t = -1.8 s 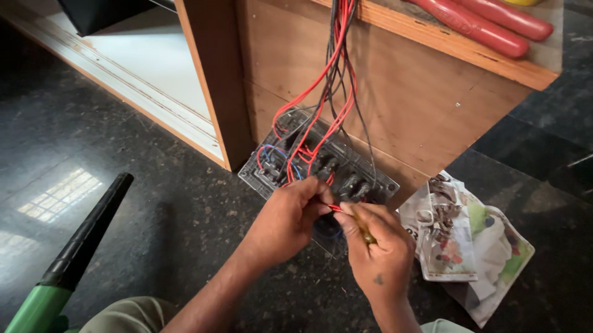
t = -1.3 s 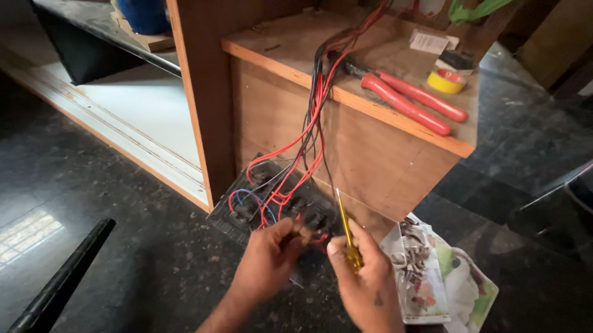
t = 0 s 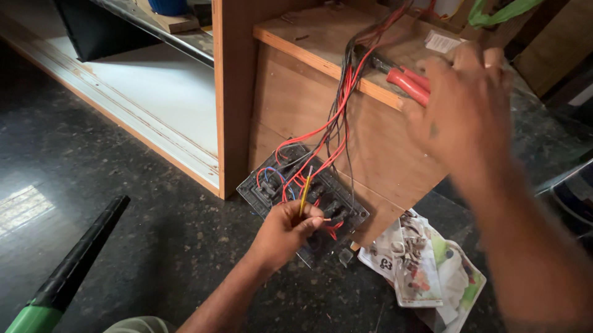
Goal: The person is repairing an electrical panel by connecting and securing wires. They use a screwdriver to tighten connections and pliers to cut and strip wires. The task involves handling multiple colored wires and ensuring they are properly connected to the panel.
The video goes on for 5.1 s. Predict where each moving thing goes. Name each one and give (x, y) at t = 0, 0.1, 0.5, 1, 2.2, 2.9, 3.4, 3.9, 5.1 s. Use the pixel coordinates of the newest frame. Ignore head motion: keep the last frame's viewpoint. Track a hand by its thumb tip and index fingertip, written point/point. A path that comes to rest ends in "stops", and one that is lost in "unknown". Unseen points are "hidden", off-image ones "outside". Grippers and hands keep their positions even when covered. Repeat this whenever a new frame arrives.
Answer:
yellow screwdriver: (305, 197) (304, 196) (301, 198) (309, 208) (307, 208) (297, 194) (285, 203) (287, 204) (291, 206)
red-handled pliers: (408, 81) (408, 81) (408, 81) (408, 81) (424, 109) (354, 265) (343, 250) (344, 252) (348, 254)
black wired switch panel: (302, 199) (304, 200) (296, 196) (302, 202) (295, 197) (283, 180) (277, 181) (279, 183) (286, 183)
left hand: (320, 221)/(320, 221) (320, 220)/(319, 220) (318, 217)/(316, 220) (325, 225)/(322, 224) (315, 218)/(311, 221) (302, 210)/(306, 210) (284, 216)/(290, 210) (289, 218)/(292, 216) (294, 218)/(293, 216)
right hand: (407, 106)/(421, 71) (388, 128)/(402, 106) (324, 216)/(325, 211) (331, 211)/(340, 220) (425, 141)/(443, 100) (358, 286)/(360, 279) (354, 270)/(360, 228) (352, 264)/(356, 242) (357, 272)/(364, 232)

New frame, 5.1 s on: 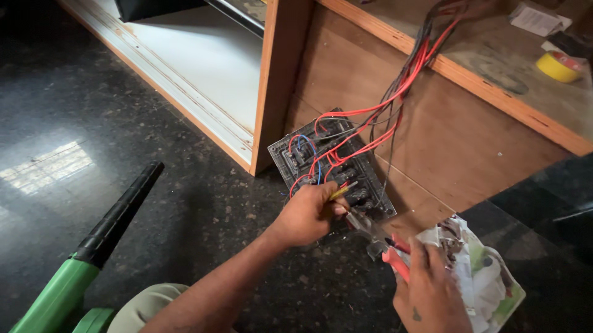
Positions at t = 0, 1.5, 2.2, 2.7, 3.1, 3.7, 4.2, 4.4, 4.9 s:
red-handled pliers: (394, 256) (394, 270) (406, 254) (397, 258) (393, 277) (403, 256) (387, 283) (418, 265) outside
black wired switch panel: (332, 170) (333, 174) (326, 170) (329, 174) (336, 176) (329, 171) (341, 184) (324, 170) (324, 173)
left hand: (338, 209)/(336, 207) (339, 213)/(339, 209) (338, 211)/(330, 206) (341, 213)/(336, 208) (343, 213)/(336, 209) (343, 210)/(337, 207) (340, 215)/(338, 215) (343, 207)/(342, 213) (349, 204)/(345, 204)
right hand: (398, 276)/(411, 234) (379, 286)/(391, 283) (413, 275)/(423, 236) (395, 274)/(408, 265) (390, 285)/(388, 293) (405, 273)/(421, 246) (391, 287)/(378, 308) (432, 272)/(415, 271) (568, 96)/(588, 80)

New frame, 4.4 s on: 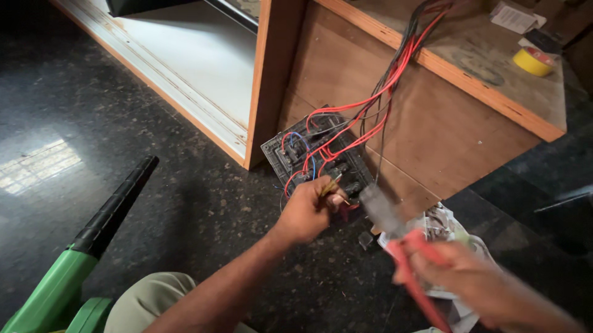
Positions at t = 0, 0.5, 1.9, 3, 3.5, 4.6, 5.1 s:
yellow screwdriver: (325, 191) (326, 190) (315, 163) (304, 180) (306, 176) (309, 175) (325, 172)
red-handled pliers: (408, 250) (587, 70) (514, 81) stops
black wired switch panel: (320, 162) (319, 165) (308, 155) (304, 159) (305, 163) (303, 161) (318, 169)
left hand: (338, 197)/(337, 202) (344, 194)/(340, 194) (320, 166)/(317, 169) (315, 187)/(314, 176) (309, 179)/(318, 166) (315, 183)/(320, 169) (339, 176)/(333, 168)
right hand: (420, 256)/(405, 257) (542, 94)/(559, 79) (364, 195)/(357, 192) (349, 207)/(344, 199) (344, 214)/(337, 204) (342, 216)/(335, 204) (369, 215)/(361, 208)

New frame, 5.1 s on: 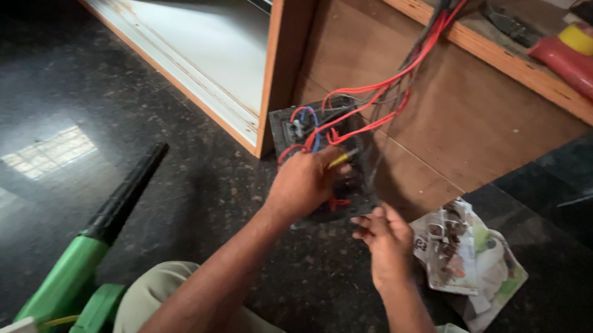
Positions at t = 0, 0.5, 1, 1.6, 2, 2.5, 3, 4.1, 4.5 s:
yellow screwdriver: (332, 165) (293, 157) (329, 189) (419, 196) (417, 212) (414, 191) (388, 183) (383, 163) (395, 165)
black wired switch panel: (324, 162) (345, 170) (344, 157) (344, 157) (330, 152) (327, 148) stops
left hand: (347, 170)/(341, 161) (298, 125)/(323, 130) (330, 149)/(358, 155) (305, 203)/(301, 191) (334, 205)/(333, 183) (335, 204)/(334, 183) (330, 204)/(334, 186) (330, 201)/(331, 176) (332, 201)/(331, 176)
right hand: (378, 211)/(369, 204) (387, 208)/(388, 204) (336, 218)/(341, 202) (415, 218)/(418, 207) (411, 218)/(424, 207) (409, 197)/(418, 182) (394, 200)/(394, 189) (387, 164)/(411, 158) (391, 166)/(422, 168)

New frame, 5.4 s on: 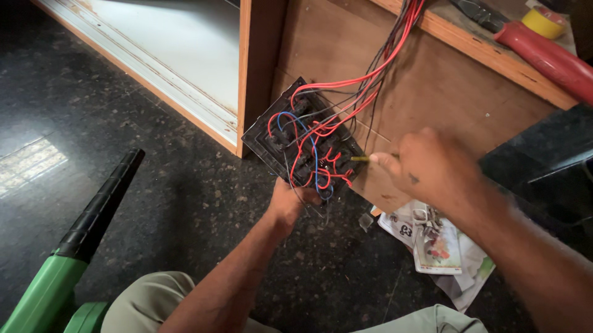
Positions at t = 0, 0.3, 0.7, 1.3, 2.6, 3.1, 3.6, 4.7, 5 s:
yellow screwdriver: (375, 158) (374, 158) (377, 159) (360, 167) (365, 175) (359, 171) (364, 172) (363, 178) (364, 182)
black wired switch panel: (304, 143) (303, 143) (303, 144) (294, 142) (292, 144) stops
left hand: (317, 197)/(315, 174) (316, 197)/(314, 173) (315, 196)/(315, 174) (299, 185)/(304, 174) (290, 183)/(299, 182) (292, 188)/(297, 186) (290, 189)/(301, 181) (292, 185)/(298, 183) (293, 189)/(299, 185)
right hand: (377, 162)/(405, 160) (376, 160)/(400, 161) (375, 167)/(393, 157) (380, 186)/(379, 168) (369, 174)/(380, 184) (367, 181)/(384, 186) (386, 190)/(384, 174) (368, 176)/(385, 190) (368, 204)/(377, 184)

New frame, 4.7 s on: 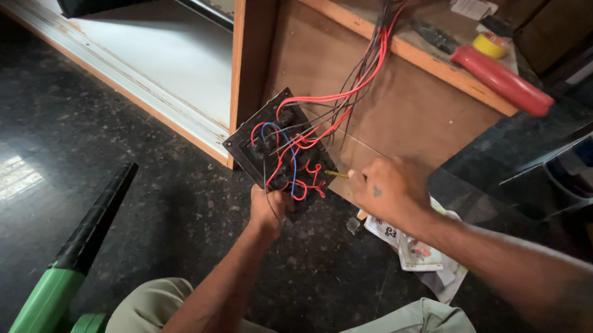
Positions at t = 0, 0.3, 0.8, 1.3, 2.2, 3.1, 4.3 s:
yellow screwdriver: (347, 176) (347, 179) (345, 173) (357, 177) (341, 163) (341, 154) (350, 156)
black wired switch panel: (280, 153) (278, 150) (280, 151) (285, 159) (300, 165) (310, 173) (294, 156)
left hand: (282, 186)/(287, 184) (283, 190)/(289, 186) (281, 194)/(291, 188) (287, 200)/(292, 194) (299, 205)/(303, 195) (300, 204)/(302, 204) (288, 196)/(299, 186)
right hand: (351, 173)/(366, 185) (351, 198)/(359, 180) (352, 177)/(368, 183) (356, 183)/(366, 179) (358, 177)/(354, 173) (341, 149)/(350, 136) (356, 150)/(369, 155)

